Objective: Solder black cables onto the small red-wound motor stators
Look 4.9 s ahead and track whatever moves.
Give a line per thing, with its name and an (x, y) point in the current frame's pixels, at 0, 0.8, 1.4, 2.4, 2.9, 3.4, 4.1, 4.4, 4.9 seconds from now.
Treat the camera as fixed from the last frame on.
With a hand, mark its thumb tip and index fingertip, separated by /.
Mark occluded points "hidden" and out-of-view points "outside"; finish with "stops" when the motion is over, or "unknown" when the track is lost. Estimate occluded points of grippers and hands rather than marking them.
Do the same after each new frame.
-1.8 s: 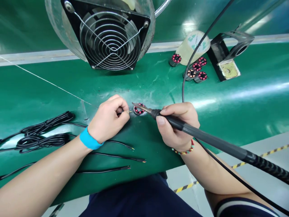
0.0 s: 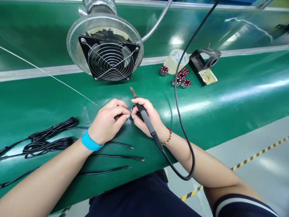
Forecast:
soldering iron: (144, 116) (146, 115) (144, 118) (171, 121) (170, 121) (156, 119) (144, 113) (141, 116) (138, 117)
left hand: (127, 113)/(131, 116) (126, 113)/(130, 118) (124, 114)/(126, 118) (124, 114)/(126, 118) (124, 114)/(126, 118) (124, 113)/(127, 117) (125, 116)/(123, 117) (126, 113)/(122, 118) (130, 113)/(128, 119)
right hand: (134, 114)/(131, 102) (134, 115)/(131, 102) (133, 112)/(127, 104) (151, 117)/(149, 117) (150, 118)/(148, 115) (143, 111)/(136, 100) (136, 113)/(130, 101) (134, 117)/(126, 104) (133, 116)/(125, 107)

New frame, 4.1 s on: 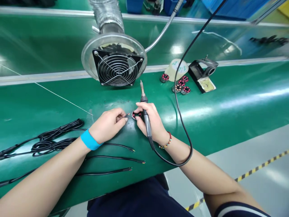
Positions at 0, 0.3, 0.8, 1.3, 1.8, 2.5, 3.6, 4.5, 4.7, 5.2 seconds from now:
soldering iron: (146, 116) (143, 119) (141, 121) (149, 116) (148, 117) (153, 117) (138, 136) (162, 90) (165, 105) (143, 119)
red-wound motor stator: (136, 115) (136, 117) (135, 118) (137, 118) (141, 113) (145, 113) (112, 99) stops
red-wound motor stator: (165, 78) (165, 78) (165, 78) (165, 78) (165, 78) (165, 78) (165, 78) (157, 87) (152, 104) (137, 119)
bundled black cable: (62, 130) (59, 130) (60, 130) (58, 132) (52, 137) (68, 127) (40, 100) stops
left hand: (128, 119)/(126, 120) (130, 117)/(125, 120) (133, 117)/(130, 122) (131, 118)/(131, 118) (110, 94)/(111, 92) (47, 134)/(54, 130) (132, 130)/(132, 117) (126, 124)/(129, 128) (123, 121)/(127, 124) (124, 123)/(123, 126)
right hand: (138, 116)/(134, 105) (136, 120)/(130, 108) (135, 119)/(128, 110) (140, 115)/(138, 104) (140, 119)/(137, 107) (140, 115)/(140, 105) (130, 131)/(122, 123) (161, 87)/(156, 81) (160, 105)/(153, 99) (133, 123)/(132, 110)

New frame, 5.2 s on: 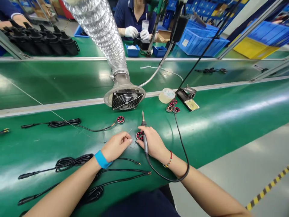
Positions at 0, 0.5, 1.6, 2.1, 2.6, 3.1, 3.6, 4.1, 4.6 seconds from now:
soldering iron: (145, 136) (142, 141) (143, 139) (142, 141) (149, 137) (151, 140) (150, 138) (149, 141) (161, 140)
red-wound motor stator: (140, 136) (136, 140) (137, 139) (136, 140) (140, 136) stops
bundled black cable: (74, 162) (74, 162) (74, 162) (74, 162) (74, 162) (78, 161) (78, 161) (80, 160) (76, 161)
left hand: (132, 139)/(130, 142) (133, 140)/(129, 147) (136, 142)/(133, 148) (134, 138)/(130, 143) (132, 152)/(131, 156) (135, 143)/(131, 145) (135, 139)/(133, 150) (139, 145)/(136, 148) (133, 139)/(131, 140)
right hand: (137, 139)/(136, 128) (134, 145)/(134, 134) (133, 141)/(135, 132) (132, 144)/(133, 133) (146, 139)/(141, 129) (140, 140)/(142, 129) (139, 140)/(142, 128) (138, 143)/(141, 134) (150, 136)/(147, 129)

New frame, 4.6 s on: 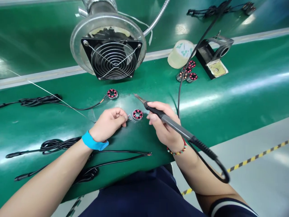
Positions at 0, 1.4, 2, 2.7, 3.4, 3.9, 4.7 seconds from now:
soldering iron: (168, 120) (173, 123) (145, 119) (147, 118) (157, 124) (175, 131) (175, 131)
bundled black cable: (60, 145) (62, 144) (58, 146) (52, 150) (57, 148) (63, 145) (64, 144)
right hand: (150, 115)/(147, 106) (153, 118)/(148, 114) (134, 117)/(129, 106) (134, 118)/(132, 104) (143, 116)/(138, 105) (157, 127)/(151, 124) (157, 127)/(151, 124)

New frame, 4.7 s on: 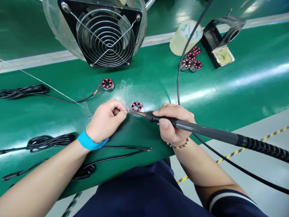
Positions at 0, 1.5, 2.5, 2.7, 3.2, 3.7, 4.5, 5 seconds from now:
soldering iron: (181, 124) (141, 113) (143, 113) (142, 112) (146, 110) (143, 111) (183, 123) (181, 124)
bundled black cable: (51, 142) (41, 146) (42, 146) (43, 145) (45, 145) (47, 144) (54, 141) (55, 141)
right hand: (159, 119)/(152, 116) (133, 113)/(125, 101) (136, 113)/(125, 100) (134, 111)/(125, 101) (135, 109)/(129, 94) (133, 108)/(126, 94) (162, 117)/(154, 118) (162, 118)/(155, 116)

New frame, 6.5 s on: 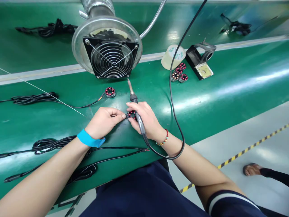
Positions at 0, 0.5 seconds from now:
bundled black cable: (53, 144) (48, 148)

